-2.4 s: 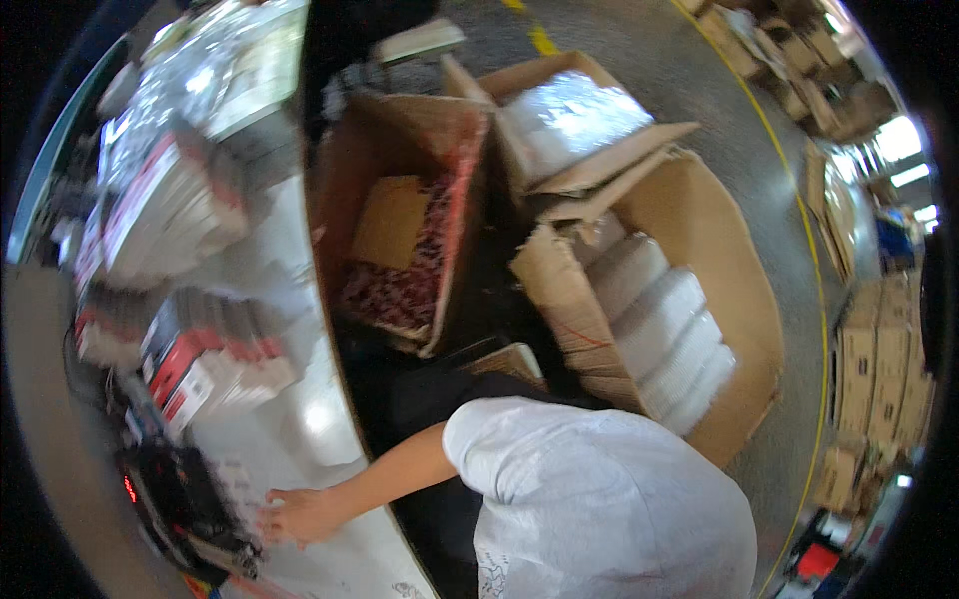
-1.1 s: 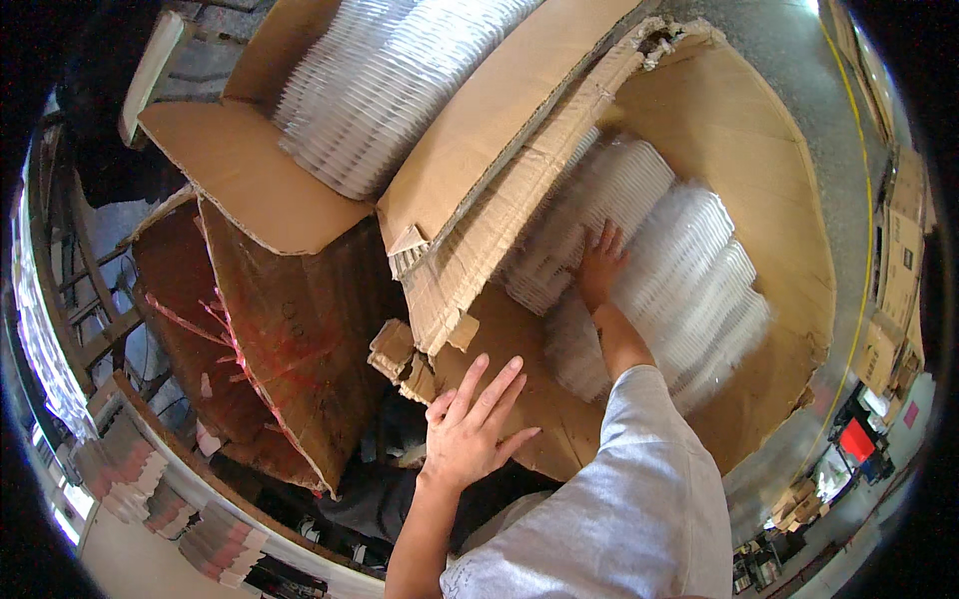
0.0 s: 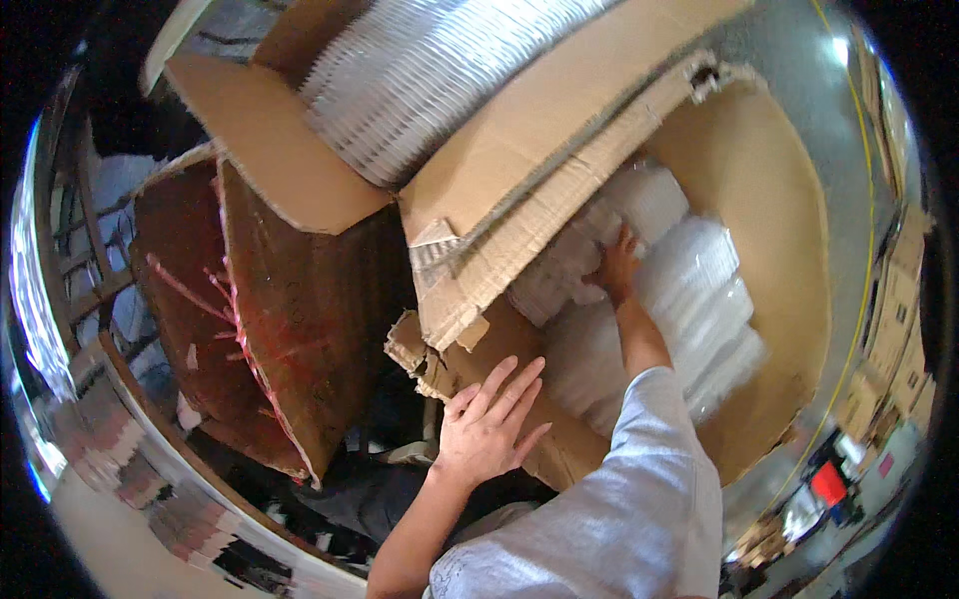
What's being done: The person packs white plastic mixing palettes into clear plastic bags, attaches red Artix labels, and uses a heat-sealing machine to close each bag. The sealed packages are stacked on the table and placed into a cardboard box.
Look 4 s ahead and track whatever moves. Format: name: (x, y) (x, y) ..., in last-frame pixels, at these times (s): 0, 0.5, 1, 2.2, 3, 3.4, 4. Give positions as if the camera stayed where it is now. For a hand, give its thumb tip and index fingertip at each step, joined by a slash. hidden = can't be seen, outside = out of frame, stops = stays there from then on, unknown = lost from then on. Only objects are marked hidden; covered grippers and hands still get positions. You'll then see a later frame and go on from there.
stack of bagged white palettes: (629, 210) (623, 270) outside (348, 597) outside outside outside
stack of bagged white palettes: hidden hidden hidden hidden outside (307, 594) outside
left hand: (542, 423)/(531, 386) (549, 418)/(537, 376) outside (389, 593)/(364, 571) outside/(356, 578) (355, 590)/(355, 572) outside/(354, 591)
right hand: (585, 283)/(596, 241) (615, 313)/(653, 257) outside/(273, 573) (342, 593)/(294, 573) (320, 584)/(269, 587) (315, 567)/(285, 533) (258, 584)/(225, 568)

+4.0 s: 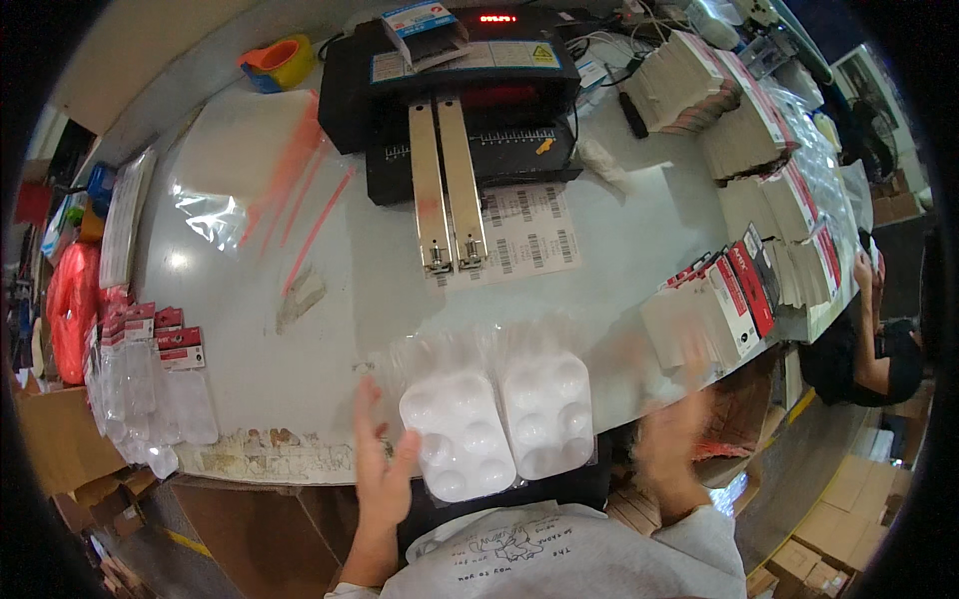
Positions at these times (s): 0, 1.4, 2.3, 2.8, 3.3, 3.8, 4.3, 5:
single white palette in clear bag: hidden (478, 441) (468, 441) (466, 359) (387, 369) (351, 376) (325, 379) (325, 379)
red Artix header label: hidden (519, 358) (462, 342) (426, 253) (367, 269) (321, 285) (326, 300) (326, 300)
left hand: (422, 427)/(387, 390) (463, 396)/(471, 394) (409, 384)/(423, 388) (408, 289)/(421, 306) (335, 301)/(353, 309) (288, 322)/(307, 325) (325, 302)/(288, 291) (356, 293)/(335, 280)
right hand: (662, 382)/(697, 329) (501, 379)/(512, 347) (531, 374)/(532, 386) (501, 271)/(503, 287) (737, 236)/(724, 229) (736, 293)/(762, 242) (585, 297)/(583, 262) (500, 271)/(507, 225)

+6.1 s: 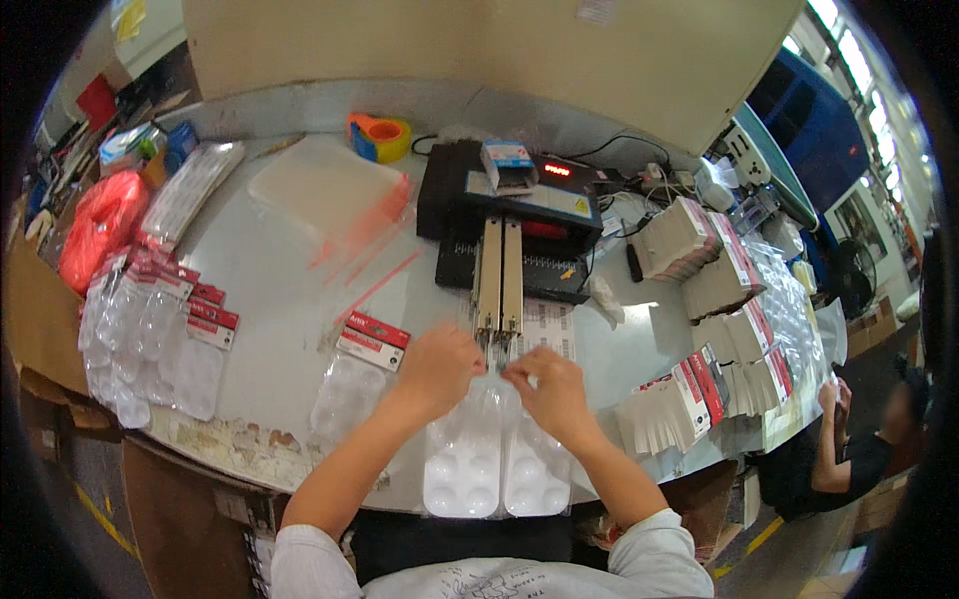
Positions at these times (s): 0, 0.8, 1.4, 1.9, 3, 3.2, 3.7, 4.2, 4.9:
strip of metal staples: hidden hidden (491, 442) (477, 448) (477, 430) (435, 403) (451, 420) (505, 436) (461, 401)
strip of metal staples: hidden hidden hidden hidden hidden (550, 410) (513, 357) (511, 371) (506, 369)
left hand: (481, 373)/(473, 366) (411, 363)/(406, 360) (461, 430)/(469, 421) (457, 421)/(457, 415) (441, 411)/(432, 414) (400, 390)/(398, 398) (427, 404)/(422, 405) (500, 425)/(493, 412) (437, 378)/(428, 388)
right hand: (511, 376)/(510, 371) (538, 185)/(541, 184) (508, 464)/(521, 448) (510, 457)/(496, 443) (508, 449)/(485, 430) (528, 414)/(533, 392) (519, 383)/(519, 363) (523, 397)/(512, 363) (531, 404)/(513, 369)

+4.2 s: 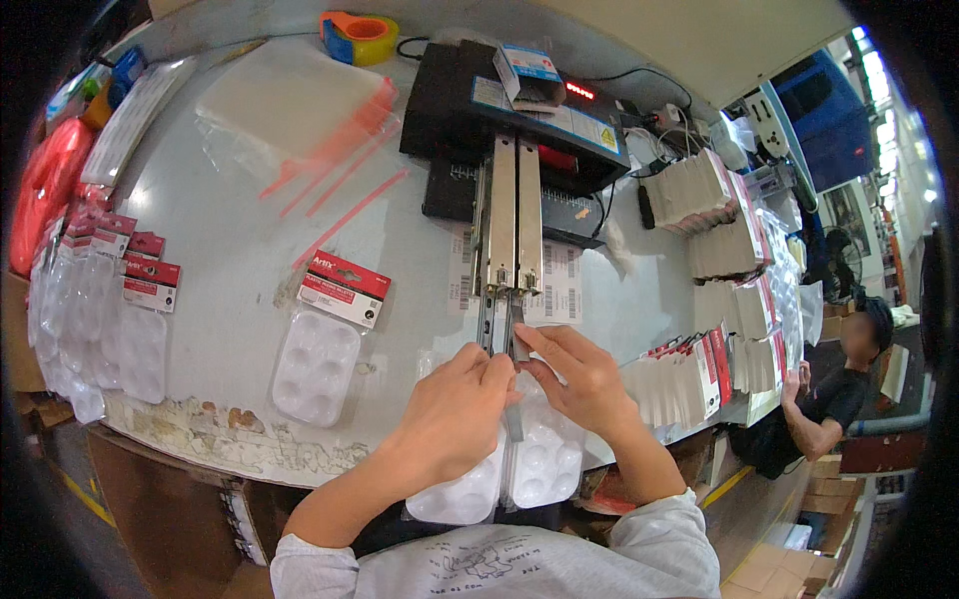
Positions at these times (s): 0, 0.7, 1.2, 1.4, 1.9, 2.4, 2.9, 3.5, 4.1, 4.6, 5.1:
single white palette in clear bag: (316, 367) (316, 367) (316, 367) (316, 367) (316, 367) (316, 367) (316, 367) (316, 367) (316, 367) (315, 397) (426, 393)
red Artix header label: (343, 289) (343, 289) (343, 289) (343, 289) (343, 289) (343, 289) (343, 289) (343, 289) (343, 289) (324, 275) (444, 301)
strip of metal staples: (512, 416) (470, 389) (513, 330) (513, 330) (513, 330) (513, 330) (513, 329) (513, 328) hidden hidden hidden
strip of metal staples: (518, 332) (513, 332) (538, 313) (527, 322) (494, 325) (487, 329) hidden hidden hidden hidden hidden
metal stapler magazine rail: (487, 323) (487, 323) (487, 321) (487, 327) (487, 333) (485, 334) (490, 286) stops
metal stapler magazine rail: (517, 328) (517, 328) (517, 328) (517, 328) (517, 328) (517, 328) (517, 328) (511, 330) (526, 288) stops
left hand: (505, 400)/(497, 385) (436, 355)/(423, 365) (483, 346)/(468, 333) (477, 367)/(475, 352) (470, 371)/(468, 357) (457, 364)/(453, 356) (439, 350)/(435, 343) (405, 351)/(399, 345) (302, 306)/(279, 304) (283, 308)/(276, 304) (407, 316)/(396, 318)
right hand: (530, 363)/(523, 326) (541, 374)/(525, 334) (543, 360)/(545, 335) (541, 343)/(545, 314) (517, 364)/(512, 331) (494, 386)/(489, 337) (493, 302)/(513, 235) (520, 372)/(525, 301) (521, 300)/(538, 236) (573, 374)/(588, 342) (574, 347)/(573, 330)

